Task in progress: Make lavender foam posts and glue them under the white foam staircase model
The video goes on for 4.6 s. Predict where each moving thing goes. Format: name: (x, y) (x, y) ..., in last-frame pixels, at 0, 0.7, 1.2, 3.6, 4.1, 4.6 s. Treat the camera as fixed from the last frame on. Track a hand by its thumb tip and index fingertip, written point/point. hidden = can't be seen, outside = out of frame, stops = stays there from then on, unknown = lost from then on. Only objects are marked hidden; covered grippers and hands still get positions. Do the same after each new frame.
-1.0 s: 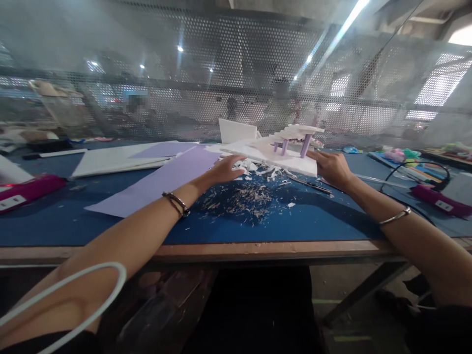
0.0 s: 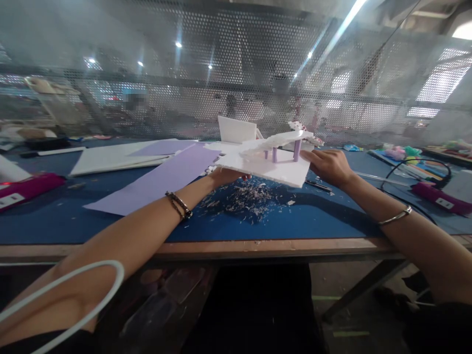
white foam staircase model with lavender posts: (274, 158) (281, 157) (276, 163) (265, 178) (261, 123) (266, 150)
long lavender sheet: (155, 181) (155, 181) (155, 181) (196, 120) (205, 148) (215, 185)
left hand: (251, 169)/(250, 175) (242, 158)/(242, 157) (249, 172)/(255, 167) (212, 147)/(215, 135) unknown
right hand: (308, 160)/(302, 156) (311, 160)/(308, 159) (304, 171)/(303, 174) (287, 166)/(287, 166) (282, 124)/(284, 129) (278, 155)/(280, 158)

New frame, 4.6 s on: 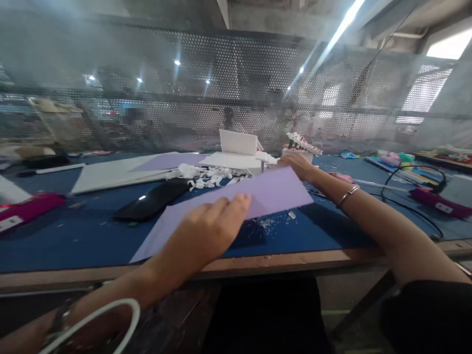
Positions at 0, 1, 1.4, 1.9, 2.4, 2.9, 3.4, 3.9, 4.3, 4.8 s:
long lavender sheet: (229, 202) (253, 197) (262, 195) (264, 169) (286, 149) (272, 202) (270, 220) (269, 217) stops
left hand: (229, 215)/(250, 201) (224, 199)/(241, 192) (227, 194)/(237, 194) (251, 167)/(254, 166) (257, 143)/(257, 134) (264, 222)/(277, 191) (246, 234)/(256, 229) (237, 227)/(239, 232) (238, 220)/(226, 226) (234, 217)/(222, 224)
right hand: (280, 166)/(282, 168) (301, 193)/(298, 196) (315, 200)/(314, 201) (317, 161)/(327, 131) (318, 136)/(317, 147) (297, 200)/(298, 206) (304, 232)/(294, 230) (314, 224)/(310, 227) (306, 219)/(315, 222) (304, 214)/(315, 218)

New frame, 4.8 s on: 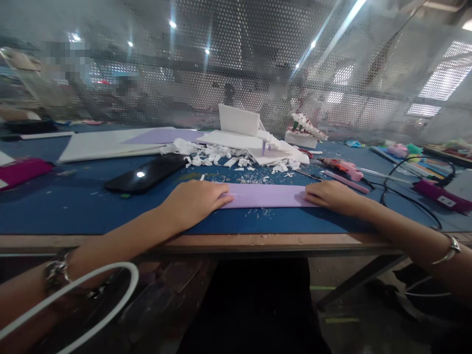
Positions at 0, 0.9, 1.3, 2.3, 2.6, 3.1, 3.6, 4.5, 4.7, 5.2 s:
long lavender sheet: (264, 196) (264, 195) (265, 195) (268, 194) (270, 194) (270, 195) (271, 195) (278, 186) (284, 174) (299, 164)
left hand: (231, 196)/(219, 202) (229, 192)/(221, 198) (231, 190)/(235, 191) (250, 232)/(265, 203) (247, 229)/(261, 203) (192, 224)/(213, 203) (213, 208)/(221, 202) (295, 165)/(280, 168) (269, 150)/(256, 155) (187, 123)/(184, 129)
right hand: (303, 198)/(313, 203) (302, 196)/(311, 201) (302, 195)/(311, 201) (298, 197)/(287, 188) (288, 235)/(272, 201) (348, 229)/(327, 202) (336, 220)/(322, 206) (302, 166)/(304, 171) (314, 159)/(315, 167) (331, 152)/(330, 160)

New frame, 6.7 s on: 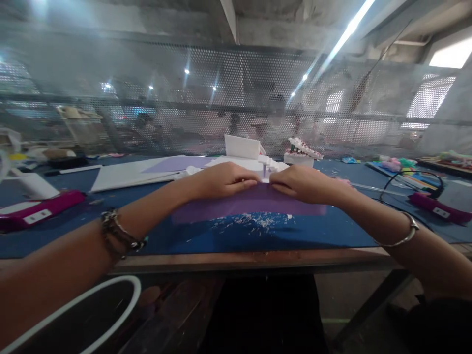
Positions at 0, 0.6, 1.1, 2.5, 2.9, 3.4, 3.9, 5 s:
long lavender sheet: (252, 201) (267, 194) (293, 182) (256, 239) (263, 224) (284, 253) (277, 251) (295, 228)
left hand: (255, 184)/(254, 190) (244, 177)/(242, 182) (210, 169)/(209, 174) (285, 183)/(285, 176) (270, 175)/(266, 166) (276, 168)/(271, 177) (275, 173)/(268, 186) (264, 165)/(258, 174)
right hand: (271, 187)/(273, 190) (282, 177)/(294, 185) (311, 170)/(322, 178) (282, 171)/(288, 173) (297, 166)/(296, 169) (279, 175)/(280, 181) (279, 177)/(284, 189) (290, 168)/(296, 178)

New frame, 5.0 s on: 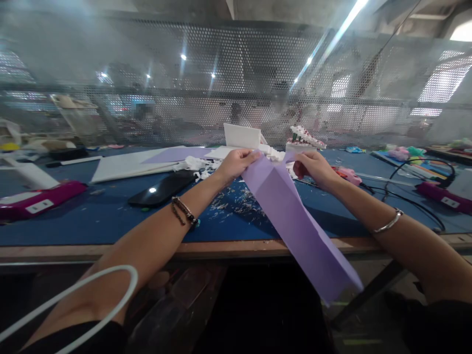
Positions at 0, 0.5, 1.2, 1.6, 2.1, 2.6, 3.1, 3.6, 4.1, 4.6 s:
long lavender sheet: (296, 218) (306, 216) (299, 211) (290, 209) (296, 212) (275, 193) (280, 182) (287, 179) (285, 172) (277, 162)
left hand: (264, 154)/(258, 164) (267, 155)/(264, 162) (270, 158)/(271, 160) (268, 154)/(268, 159) (277, 166)/(273, 177) (263, 152)/(263, 165) (255, 142)/(259, 155) (270, 158)/(268, 169) (270, 157)/(266, 174) (270, 155)/(271, 162)
right hand: (292, 157)/(297, 167) (282, 171)/(289, 178) (291, 157)/(296, 171) (291, 155)/(295, 170) (297, 151)/(300, 164) (288, 164)/(293, 176) (299, 152)/(303, 164) (286, 159)/(284, 160) (296, 151)/(300, 165) (302, 143)/(306, 157)

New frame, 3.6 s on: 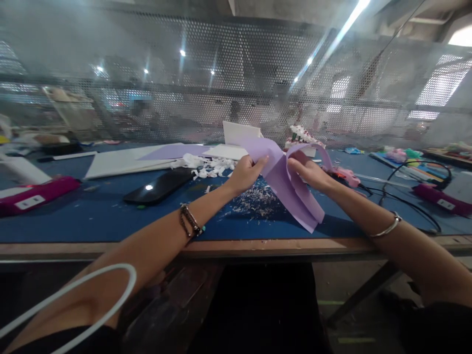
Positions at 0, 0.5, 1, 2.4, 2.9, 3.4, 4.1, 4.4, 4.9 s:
long lavender sheet: (286, 179) (284, 171) (276, 161) (277, 166) (265, 154) (268, 158) (265, 159) (262, 156) (256, 149)
left hand: (269, 157)/(267, 168) (270, 156)/(265, 174) (269, 154)/(270, 161) (276, 169)/(267, 186) (272, 160)/(265, 176) (275, 167)/(268, 182) (277, 167)/(269, 187) (273, 163)/(267, 180) (266, 158)/(261, 175)
right hand: (285, 158)/(284, 159) (295, 151)/(300, 164) (302, 143)/(305, 157) (292, 153)/(300, 166) (290, 156)/(293, 163) (295, 148)/(303, 163) (293, 151)/(305, 165) (304, 142)/(301, 155) (302, 147)/(301, 159)

